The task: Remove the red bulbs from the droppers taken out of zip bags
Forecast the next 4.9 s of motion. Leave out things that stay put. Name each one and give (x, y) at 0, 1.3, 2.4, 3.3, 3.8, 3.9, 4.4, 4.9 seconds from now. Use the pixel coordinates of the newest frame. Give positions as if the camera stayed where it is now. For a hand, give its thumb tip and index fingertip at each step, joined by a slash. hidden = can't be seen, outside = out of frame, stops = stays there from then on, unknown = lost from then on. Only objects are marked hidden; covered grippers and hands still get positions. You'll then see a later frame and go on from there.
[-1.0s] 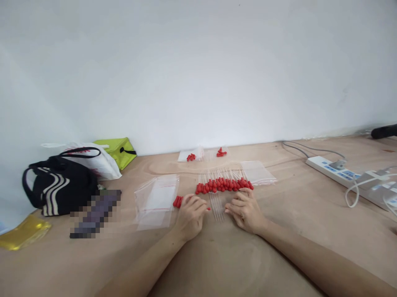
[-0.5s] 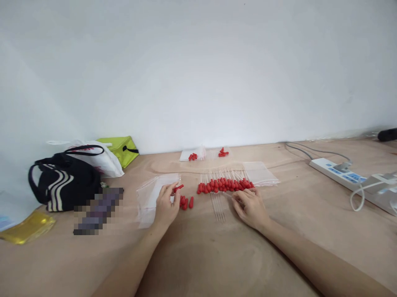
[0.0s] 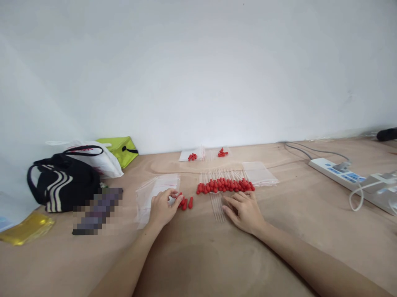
red rubber bulb: (198, 190) (207, 178) (214, 214) (213, 216) (176, 187) (173, 187) (168, 195) hidden
clear dropper tube: hidden (209, 168) (225, 215) (224, 217) (233, 194) (233, 196) (226, 207) hidden
left hand: (181, 196)/(178, 194) (205, 180)/(203, 183) (216, 217)/(215, 216) (210, 215)/(211, 221) (175, 190)/(177, 183) (173, 190)/(172, 183) (171, 191)/(173, 193) (202, 189)/(197, 190)
right hand: (226, 206)/(223, 200) (231, 198)/(234, 204) (226, 214)/(222, 214) (228, 215)/(226, 217) (238, 198)/(232, 195) (237, 198)/(233, 199) (225, 210)/(227, 203) (232, 198)/(231, 200)

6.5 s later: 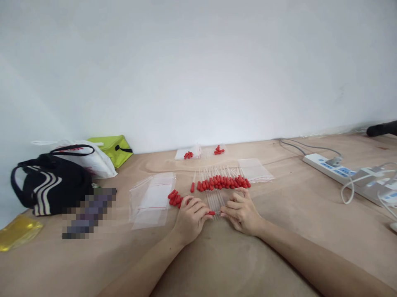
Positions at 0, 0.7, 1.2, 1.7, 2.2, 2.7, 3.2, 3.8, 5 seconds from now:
red rubber bulb: (211, 213) (183, 189) (174, 196) hidden hidden hidden hidden hidden hidden
clear dropper tube: (222, 214) (228, 192) (226, 204) hidden hidden hidden hidden hidden hidden
red rubber bulb: (192, 187) (192, 187) (192, 187) (192, 187) (188, 179) (210, 206) (211, 213) (211, 214) (162, 193)
clear dropper tube: (194, 177) (194, 177) (194, 177) (194, 177) (193, 165) (224, 204) (222, 213) (222, 214) (227, 203)
left hand: (213, 213)/(211, 214) (182, 194)/(185, 186) (180, 196)/(179, 196) (191, 189)/(186, 191) (186, 184)/(185, 185) (204, 208)/(206, 208) (208, 212)/(209, 216) (206, 213)/(209, 218) (168, 191)/(167, 190)
right hand: (223, 212)/(221, 214) (234, 196)/(227, 194) (229, 200)/(225, 200) (225, 202)/(222, 199) (232, 194)/(229, 184) (223, 206)/(218, 203) (223, 211)/(222, 213) (225, 213)/(225, 216) (229, 200)/(227, 200)

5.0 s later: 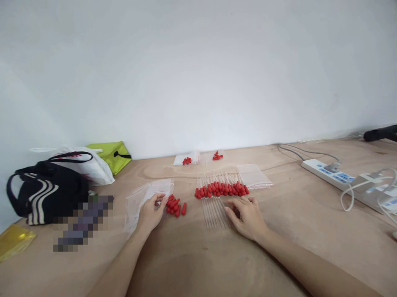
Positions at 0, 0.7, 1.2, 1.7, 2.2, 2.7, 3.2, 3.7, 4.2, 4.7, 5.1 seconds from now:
red rubber bulb: hidden hidden (202, 190) (202, 211) (210, 220) (211, 225) (210, 228) (177, 199) (172, 197) hidden hidden
clear dropper tube: hidden hidden hidden (211, 194) (223, 219) (222, 226) (220, 227) (229, 200) (229, 208) hidden hidden
left hand: (166, 198)/(165, 197) (208, 197)/(203, 195) (205, 187)/(205, 190) (195, 215)/(197, 216) (203, 220)/(207, 220) (211, 226)/(212, 228) (208, 225)/(210, 232) (175, 204)/(179, 196) (170, 198)/(168, 198) (195, 197)/(192, 196) (212, 196)/(209, 196)
right hand: (228, 208)/(226, 208) (229, 205)/(226, 202) (230, 203)/(227, 201) (226, 212)/(224, 191) (222, 218)/(219, 218) (223, 225)/(221, 226) (222, 226)/(222, 229) (234, 205)/(228, 200) (233, 205)/(230, 208) (226, 208)/(226, 202) (229, 204)/(227, 202)

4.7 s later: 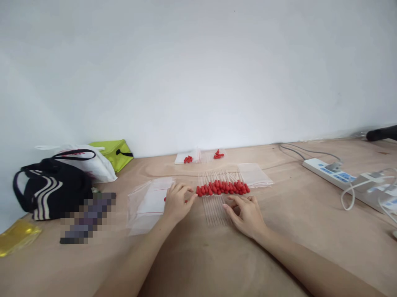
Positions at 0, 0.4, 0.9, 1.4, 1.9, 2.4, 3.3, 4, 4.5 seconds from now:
red rubber bulb: hidden hidden (198, 205) (210, 214) (210, 218) (211, 222) (172, 193) hidden hidden
clear dropper tube: hidden hidden (212, 193) (223, 214) (221, 218) (221, 221) (231, 207) (229, 209) hidden
left hand: (195, 194)/(192, 194) (213, 194)/(210, 194) (192, 211)/(195, 209) (203, 219)/(209, 216) (211, 220)/(213, 220) (209, 221)/(211, 226) (171, 194)/(169, 190) (197, 201)/(196, 200) (200, 188)/(197, 190)
right hand: (226, 205)/(226, 200) (229, 202)/(228, 200) (231, 205)/(230, 188) (222, 214)/(218, 213) (223, 218)/(219, 218) (225, 220)/(223, 223) (235, 203)/(233, 206) (234, 201)/(226, 196) (234, 201)/(228, 195)

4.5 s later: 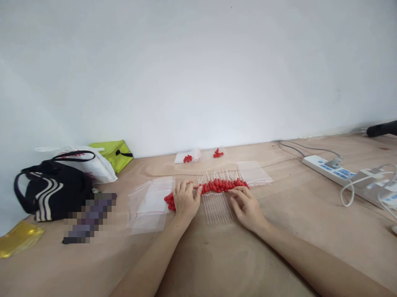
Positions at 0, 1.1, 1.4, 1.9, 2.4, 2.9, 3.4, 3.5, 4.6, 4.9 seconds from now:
red rubber bulb: (200, 188) (209, 213) (209, 216) (206, 218) (174, 190) hidden hidden hidden hidden hidden
clear dropper tube: hidden (220, 214) (221, 217) (220, 218) (209, 198) (192, 214) stops
red rubber bulb: hidden hidden hidden hidden hidden (186, 195) (186, 192) (190, 197) (205, 223) (188, 213)
clear dropper tube: hidden hidden hidden hidden hidden (195, 184) (194, 179) (200, 188) (216, 221) (230, 197)
left hand: (200, 187)/(197, 189) (213, 214)/(212, 213) (212, 217)/(208, 219) (206, 214)/(205, 219) (176, 189)/(178, 184) (185, 200)/(183, 196) (186, 193)/(184, 194) (189, 199)/(189, 199) (205, 221)/(205, 224) (186, 214)/(191, 211)
right hand: (234, 199)/(228, 193) (222, 214)/(220, 214) (223, 216)/(222, 218) (227, 213)/(226, 216) (214, 202)/(206, 198) (191, 226)/(198, 214) (226, 200)/(225, 197) (230, 200)/(227, 193) (221, 221)/(222, 222) (237, 200)/(233, 201)

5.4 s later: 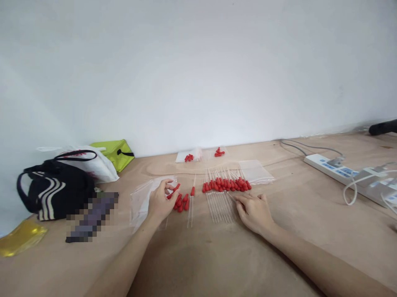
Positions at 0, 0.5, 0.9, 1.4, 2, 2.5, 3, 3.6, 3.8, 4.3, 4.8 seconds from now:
clear dropper tube: (234, 203) (228, 208) hidden hidden hidden hidden hidden hidden hidden hidden hidden
red rubber bulb: (193, 191) (193, 191) (192, 189) (198, 202) (208, 214) (208, 219) (175, 185) hidden hidden hidden hidden
clear dropper tube: (195, 180) (195, 180) (194, 180) (211, 199) (221, 212) (220, 218) (226, 200) (221, 208) hidden hidden hidden
dropper with red bulb: hidden hidden hidden hidden hidden hidden hidden hidden (205, 184) (202, 181) (215, 210)
left hand: (176, 190)/(173, 182) (187, 189)/(183, 194) (194, 187)/(191, 193) (198, 202)/(196, 204) (213, 216)/(212, 204) (209, 219)/(208, 220) (175, 187)/(175, 180) (193, 185)/(188, 190) (200, 185)/(195, 190) (201, 184)/(198, 189) (204, 211)/(204, 211)
right hand: (239, 201)/(233, 201) (232, 203)/(226, 204) (229, 208)/(220, 203) (227, 203)/(230, 186) (222, 212)/(219, 212) (223, 218)/(222, 219) (231, 204)/(226, 200) (219, 211)/(221, 207) (218, 213)/(219, 205) (223, 207)/(221, 203) (221, 214)/(216, 206)

